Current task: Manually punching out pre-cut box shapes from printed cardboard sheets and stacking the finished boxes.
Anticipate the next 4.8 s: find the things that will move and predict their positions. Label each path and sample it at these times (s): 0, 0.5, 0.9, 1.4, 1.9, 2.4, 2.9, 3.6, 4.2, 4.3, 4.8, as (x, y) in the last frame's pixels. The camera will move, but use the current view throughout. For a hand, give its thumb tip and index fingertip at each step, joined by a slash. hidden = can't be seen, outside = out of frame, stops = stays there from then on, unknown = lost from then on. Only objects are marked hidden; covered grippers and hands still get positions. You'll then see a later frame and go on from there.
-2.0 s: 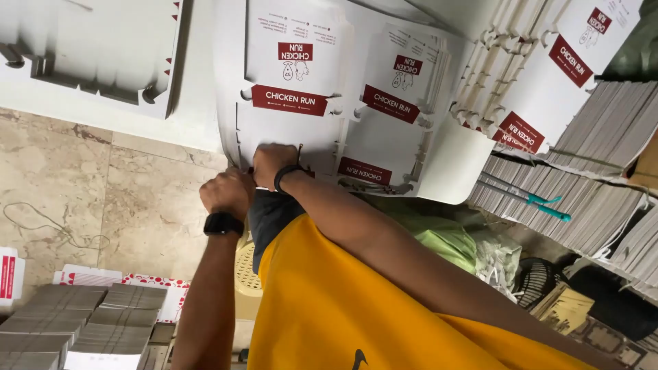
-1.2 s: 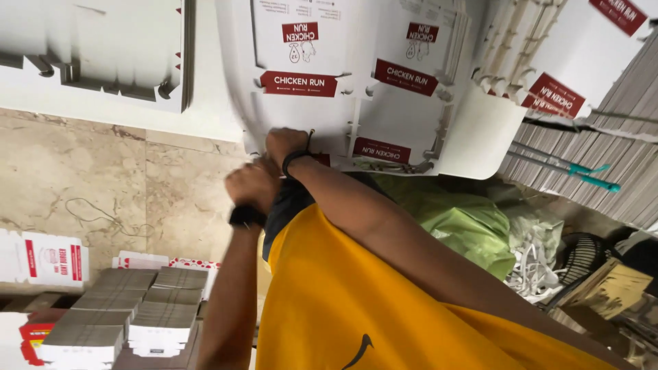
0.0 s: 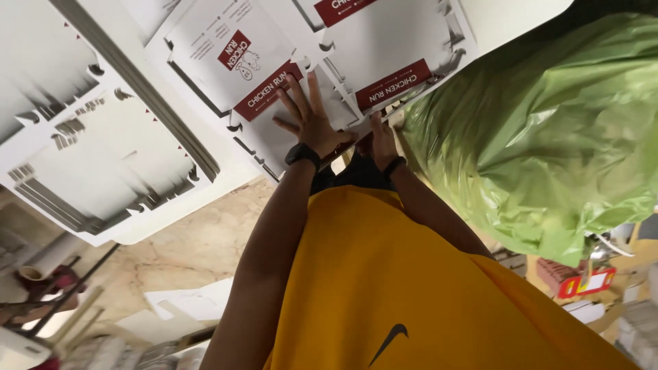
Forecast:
white cardboard offcut frame: (321, 57) (319, 55) (322, 58) (318, 62) (321, 48) (318, 45) (310, 48) (305, 45) (310, 48) (310, 48) (315, 51)
left hand: (355, 135)/(307, 75) (350, 133)/(306, 73) (348, 134)/(305, 75) (330, 134)/(308, 98) (264, 127)/(233, 101) (238, 130)/(227, 102) (230, 138)/(221, 111) (223, 133)/(214, 110) (235, 139)/(219, 111) (236, 140)/(223, 113) (239, 145)/(229, 120)
right hand: (378, 109)/(360, 133) (371, 113)/(362, 139) (367, 116)/(363, 140) (355, 129)/(352, 125) (366, 114)/(370, 131) (367, 108)/(370, 126) (430, 129)/(443, 134) (432, 143)/(440, 139) (447, 54)/(455, 57) (435, 25)/(437, 6) outside

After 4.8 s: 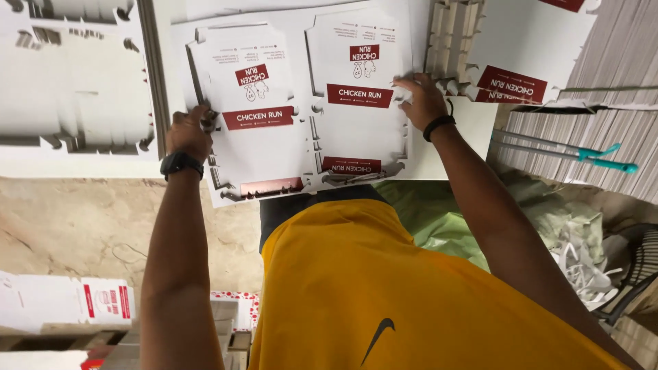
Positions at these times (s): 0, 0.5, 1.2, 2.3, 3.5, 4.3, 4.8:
white cardboard offcut frame: (311, 107) (310, 106) (309, 108) (307, 114) (304, 117) (283, 125) (262, 137)
left hand: (203, 139)/(207, 114) (206, 134)/(205, 109) (202, 137)/(205, 107) (203, 140)/(206, 110) (360, 163)/(363, 154) (206, 141)/(209, 110) (205, 141)/(200, 116)
right hand: (402, 104)/(394, 82) (401, 103)/(394, 84) (405, 101)/(396, 77) (397, 101)/(390, 76) (395, 110)/(387, 81) (360, 129)/(342, 80) (337, 175)/(322, 113)

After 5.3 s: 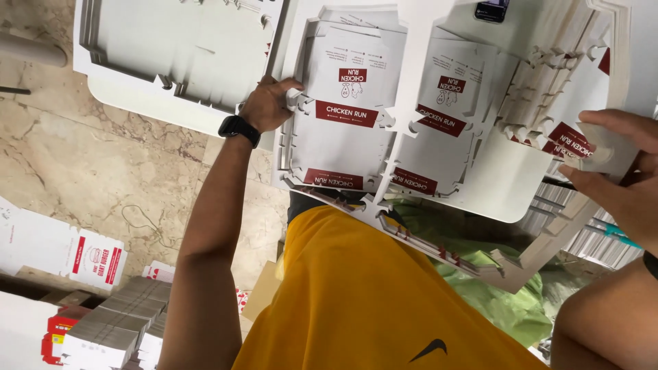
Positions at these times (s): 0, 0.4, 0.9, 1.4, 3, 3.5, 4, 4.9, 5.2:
white cardboard offcut frame: (404, 118) (402, 146) (317, 89) (243, 64) outside outside outside outside outside
stack of cardboard offcut frames: (180, 36) (180, 36) (180, 36) (180, 36) (180, 36) (180, 36) (180, 36) outside outside
left hand: (283, 113)/(303, 91) (287, 128)/(301, 119) (71, 238)/(59, 187) (74, 192)/(78, 171) (138, 85)/(125, 61) (184, 87)/(164, 71) (187, 84)/(166, 67) outside outside
right hand: (563, 171)/(583, 120) (571, 163)/(567, 128) (567, 26)/outside outside outside outside unknown

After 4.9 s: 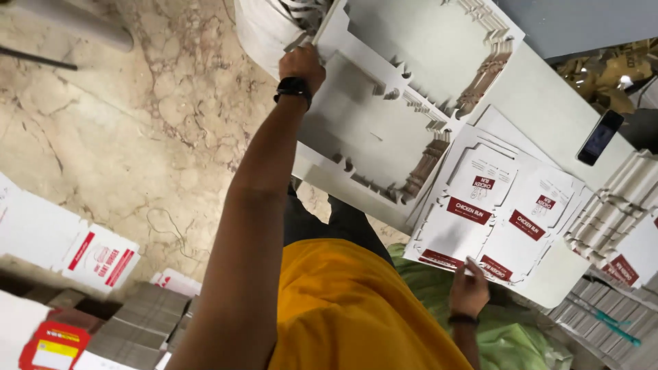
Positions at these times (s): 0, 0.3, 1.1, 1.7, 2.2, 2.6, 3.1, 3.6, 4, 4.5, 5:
white cardboard offcut frame: (396, 82) (395, 85) (378, 72) (396, 74) (396, 74) (396, 74) hidden hidden hidden hidden hidden
white cardboard offcut frame: (500, 216) (500, 216) (500, 216) (500, 216) (501, 215) (471, 205) (477, 207) (482, 208) (512, 211) (563, 246) (585, 296)
stack of cardboard offcut frames: (396, 87) (394, 89) (373, 73) (398, 76) stops
left hand: (310, 64)/(306, 56) (311, 60)/(313, 51) (303, 51)/(298, 44) (365, 137)/(364, 118) (446, 219)/(467, 194) (430, 207)/(448, 178) (455, 206)/(469, 184) (486, 201)/(483, 181) (552, 246)/(560, 232) (590, 311)/(604, 285) (586, 260)/(591, 236)
right hand: (459, 266)/(466, 258) (402, 307)/(405, 302) (358, 306)/(363, 301) (358, 311)/(362, 307) (480, 305)/(477, 303) (544, 251)/(561, 236) (549, 235)/(570, 223) (553, 231)/(571, 225) (591, 262)/(600, 252) (604, 283)/(609, 272) (657, 369)/outside

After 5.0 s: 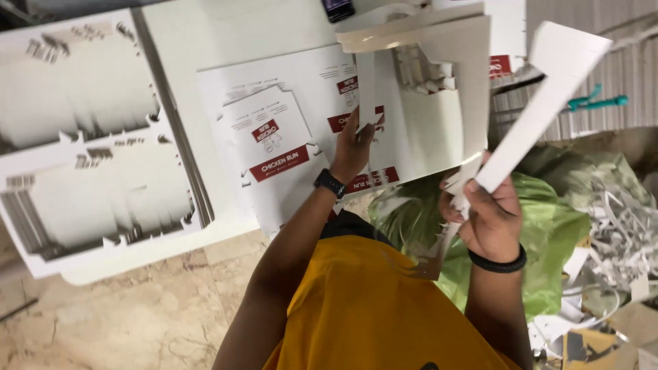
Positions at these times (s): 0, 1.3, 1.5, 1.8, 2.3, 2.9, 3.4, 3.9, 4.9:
white cardboard offcut frame: (452, 139) (517, 321) outside outside hidden hidden hidden hidden hidden
Chicken Run box blanks: (280, 163) (280, 163) (280, 163) (280, 163) (280, 163) (280, 163) (276, 161) (349, 146) outside
green plastic trash bag: (504, 247) (504, 247) (504, 247) (491, 238) (522, 241) (519, 208) stops
left hand: (372, 126)/(359, 100) (502, 290)/(534, 283) (536, 292)/(550, 298) (518, 291)/(529, 281) (535, 297)/(570, 303) (326, 199)/(313, 190) (275, 216)/(275, 214) (351, 201)/(353, 199) (568, 177)/(544, 190)
right hand: (470, 186)/(474, 151) (545, 305)/(534, 311) outside outside (429, 271)/(438, 273) (523, 299)/(539, 298) (584, 221)/(605, 207) (443, 195)/(413, 223) (488, 44)/(469, 64)

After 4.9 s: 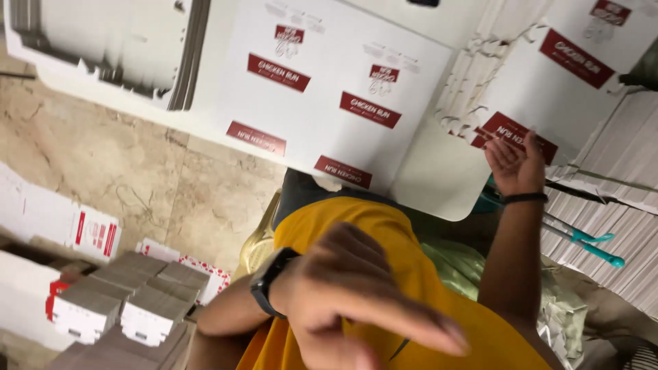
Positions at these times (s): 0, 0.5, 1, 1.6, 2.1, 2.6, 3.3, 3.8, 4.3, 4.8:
printed Chicken Run cardboard sheets: (324, 92) (324, 92) (326, 80) (330, 87) (328, 98) (322, 100) (310, 96) (309, 100) (307, 103) (308, 106)
right hand: (532, 134)/(507, 140) (429, 186)/(420, 186) (392, 189)/(389, 191) (376, 182)/(394, 177) (392, 172)/(405, 172) (374, 169)/(382, 170) (400, 124)/(401, 130) (411, 94)/(414, 99) (403, 99)/(414, 105) (406, 107)/(414, 112)

